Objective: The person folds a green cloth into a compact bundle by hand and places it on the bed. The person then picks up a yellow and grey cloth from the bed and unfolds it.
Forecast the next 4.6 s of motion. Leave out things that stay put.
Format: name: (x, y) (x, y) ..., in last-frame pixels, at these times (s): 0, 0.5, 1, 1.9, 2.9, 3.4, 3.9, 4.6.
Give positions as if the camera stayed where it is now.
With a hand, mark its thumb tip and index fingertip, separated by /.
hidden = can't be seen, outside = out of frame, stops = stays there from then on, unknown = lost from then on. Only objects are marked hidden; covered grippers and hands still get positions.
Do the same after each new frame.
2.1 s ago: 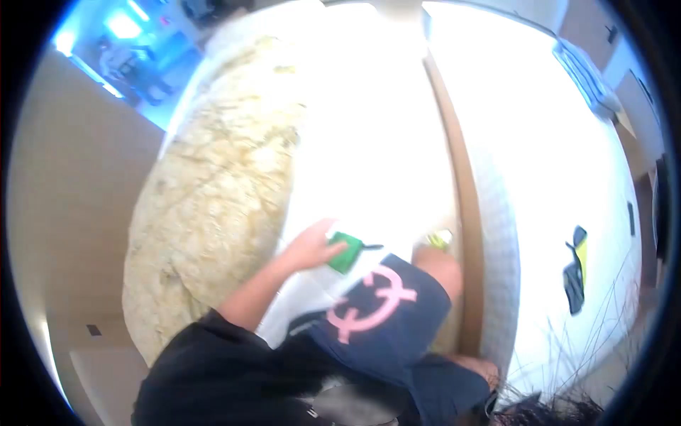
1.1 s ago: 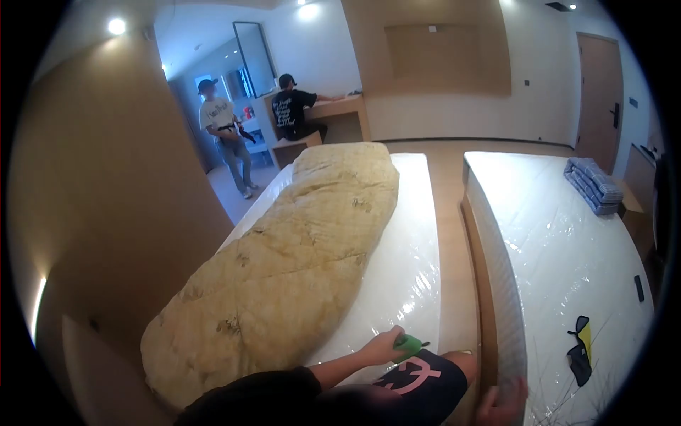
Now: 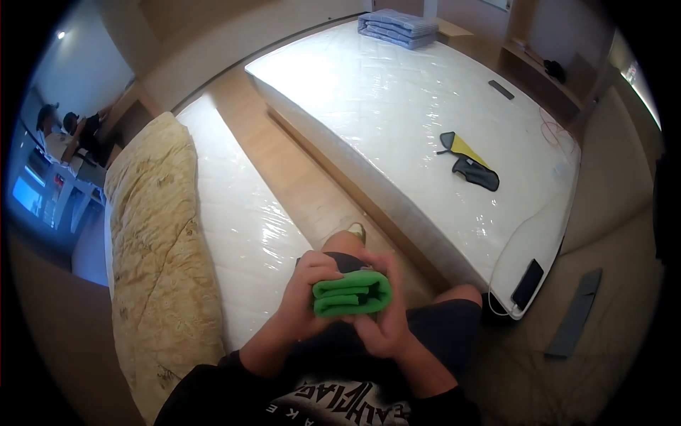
green cloth: (351, 294) (359, 296) (365, 259) (369, 270) (374, 270) (368, 278) (367, 286) (364, 299)
left hand: (358, 315)/(337, 270) (367, 318)/(335, 267) (354, 267)/(344, 246) (352, 276)/(337, 255) (359, 288)/(360, 276) (352, 285)/(340, 264) (347, 303)/(344, 263) (353, 317)/(341, 272)
right hand: (354, 309)/(375, 251) (356, 317)/(385, 250) (379, 283)/(381, 247) (359, 291)/(380, 251) (356, 300)/(384, 249) (351, 296)/(375, 258) (352, 304)/(385, 255) (352, 316)/(374, 278)

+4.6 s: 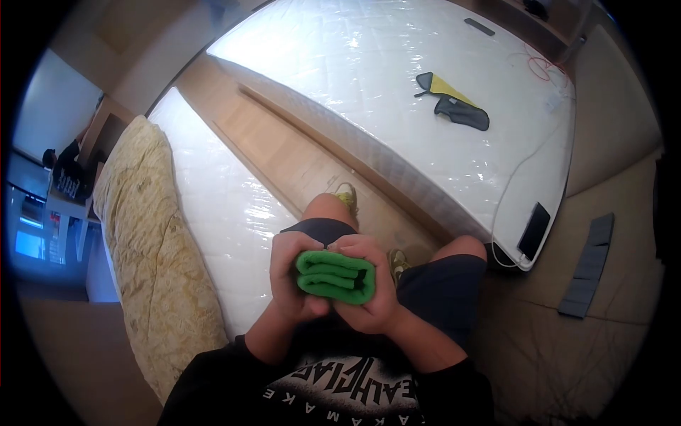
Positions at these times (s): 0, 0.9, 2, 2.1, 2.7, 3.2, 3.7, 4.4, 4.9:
green cloth: (335, 276) (338, 279) (341, 278) (341, 277) (328, 267) (344, 255) (356, 266) (394, 263) (388, 286)
left hand: (323, 298)/(305, 248) (331, 314)/(310, 263) (360, 295)/(340, 266) (359, 295)/(341, 268) (348, 289)/(318, 245) (335, 280)/(299, 230) (349, 282)/(325, 234) (378, 281)/(375, 252) (371, 290)/(378, 257)
right hand: (329, 294)/(342, 251) (351, 338)/(369, 224) unknown

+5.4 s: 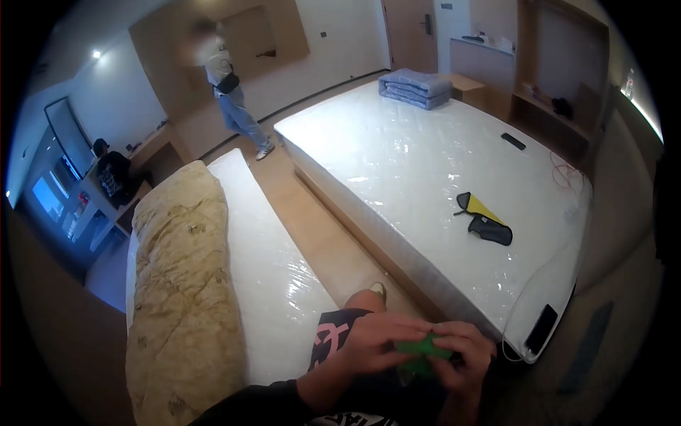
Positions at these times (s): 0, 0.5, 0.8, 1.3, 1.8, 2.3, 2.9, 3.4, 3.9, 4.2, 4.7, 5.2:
green cloth: (424, 351) (424, 343) (428, 347) (421, 333) (443, 343) (440, 342) (450, 344) (412, 338) (436, 347) (439, 347) (431, 352) (428, 349)
left hand: (414, 351)/(421, 331) (421, 348)/(420, 331) (423, 347)/(426, 331) (382, 353)/(381, 331) (189, 416)/(207, 422) (176, 406)/(192, 420) (278, 358)/(270, 359) (407, 357)/(403, 299) (428, 350)/(436, 326) (432, 349)/(439, 327) (422, 352)/(430, 333) (419, 352)/(426, 322)
right hand: (424, 355)/(435, 340) (426, 351)/(434, 335) (431, 351)/(441, 331) (445, 332)/(455, 318) (454, 346)/(465, 328) (451, 344)/(462, 325) (465, 349)/(477, 328) (433, 343)/(447, 320) (438, 353)/(453, 332) (436, 353)/(451, 334) (436, 354)/(447, 334) (433, 353)/(444, 332)

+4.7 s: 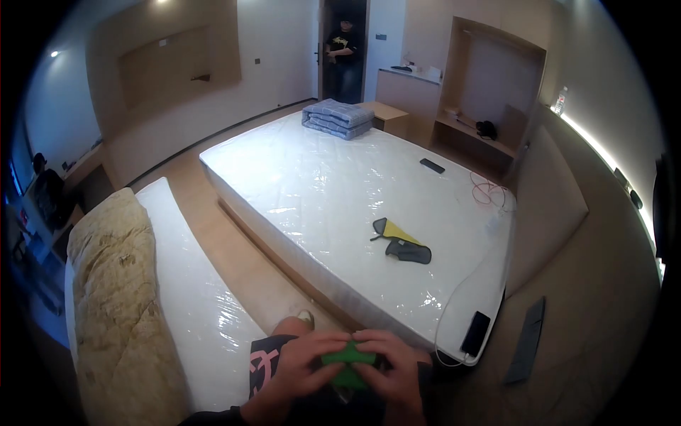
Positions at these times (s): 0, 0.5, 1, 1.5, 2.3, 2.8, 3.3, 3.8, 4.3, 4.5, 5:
green cloth: (348, 362) (345, 359) (341, 338) (335, 354) (351, 350) (358, 349) (363, 348) (358, 347) (351, 351) (350, 354) (356, 358)
left hand: (341, 363)/(342, 345) (338, 363)/(337, 336) (337, 357)/(321, 318) (331, 369)/(312, 330) (336, 364)/(322, 320) (338, 355)/(329, 338) (337, 353)/(336, 340) (339, 351)/(339, 343) (327, 368)/(328, 355) (331, 374)/(334, 362) (329, 374)/(335, 368)
right hand: (353, 364)/(358, 344) (351, 363)/(356, 343) (350, 353)/(365, 329) (335, 370)/(346, 325) (339, 364)/(364, 327) (339, 364)/(373, 328) (343, 358)/(375, 328) (343, 355)/(370, 330) (353, 361)/(360, 327) (351, 365)/(358, 329) (351, 369)/(355, 333)

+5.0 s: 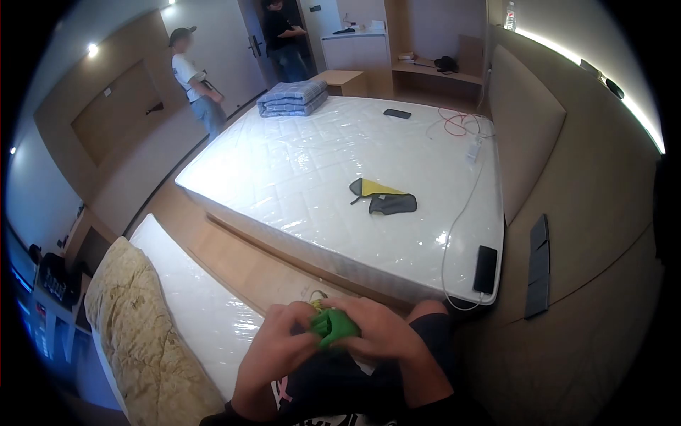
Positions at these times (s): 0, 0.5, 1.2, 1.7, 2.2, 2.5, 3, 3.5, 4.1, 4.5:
green cloth: (335, 328) (339, 336) (344, 308) (336, 313) (336, 323) (331, 327) (332, 330) (333, 323) (341, 329) (332, 321)
left hand: (316, 351)/(316, 343) (323, 358)/(315, 346) (333, 345)/(305, 309) (334, 355)/(303, 314) (319, 344)/(294, 302) (316, 339)/(297, 302) (322, 350)/(292, 313) (320, 325)/(305, 296) (324, 333)/(311, 304) (324, 337)/(297, 308)
right hand: (332, 341)/(324, 301) (334, 344)/(321, 306) (339, 314)/(352, 274) (326, 326)/(349, 285) (317, 344)/(346, 296) (315, 348)/(335, 306) (315, 351)/(339, 309) (315, 338)/(340, 302) (320, 342)/(343, 308) (316, 337)/(343, 302)

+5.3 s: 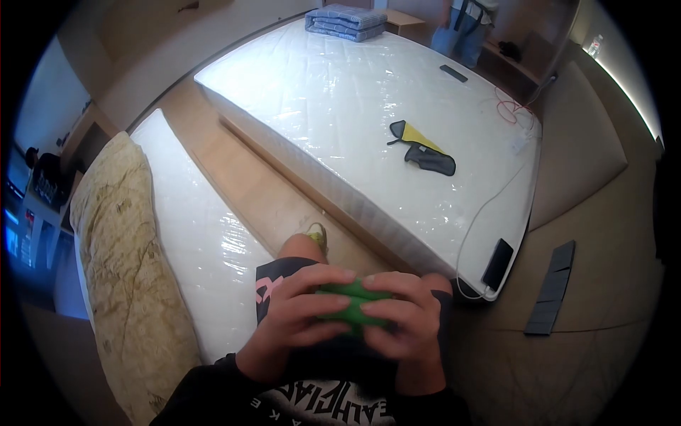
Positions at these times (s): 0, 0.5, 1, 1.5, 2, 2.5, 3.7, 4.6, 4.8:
green cloth: (353, 304) (348, 300) (346, 287) (355, 281) (354, 284) (370, 265) (394, 254) (394, 260) (393, 262)
left hand: (348, 321)/(346, 299) (343, 301)/(340, 284) (324, 289)/(315, 268) (334, 280)/(333, 266) (337, 282)/(337, 268) (321, 360)/(320, 356) (126, 323)/(107, 339) (109, 390)/(101, 394) (108, 404)/(100, 407)
right hand: (364, 318)/(363, 303) (357, 302)/(358, 286) (348, 303)/(371, 253) (351, 296)/(372, 249) (358, 299)/(370, 258) (376, 273)/(402, 247) (402, 260)/(431, 232) (403, 267)/(431, 236) (402, 269)/(429, 236)

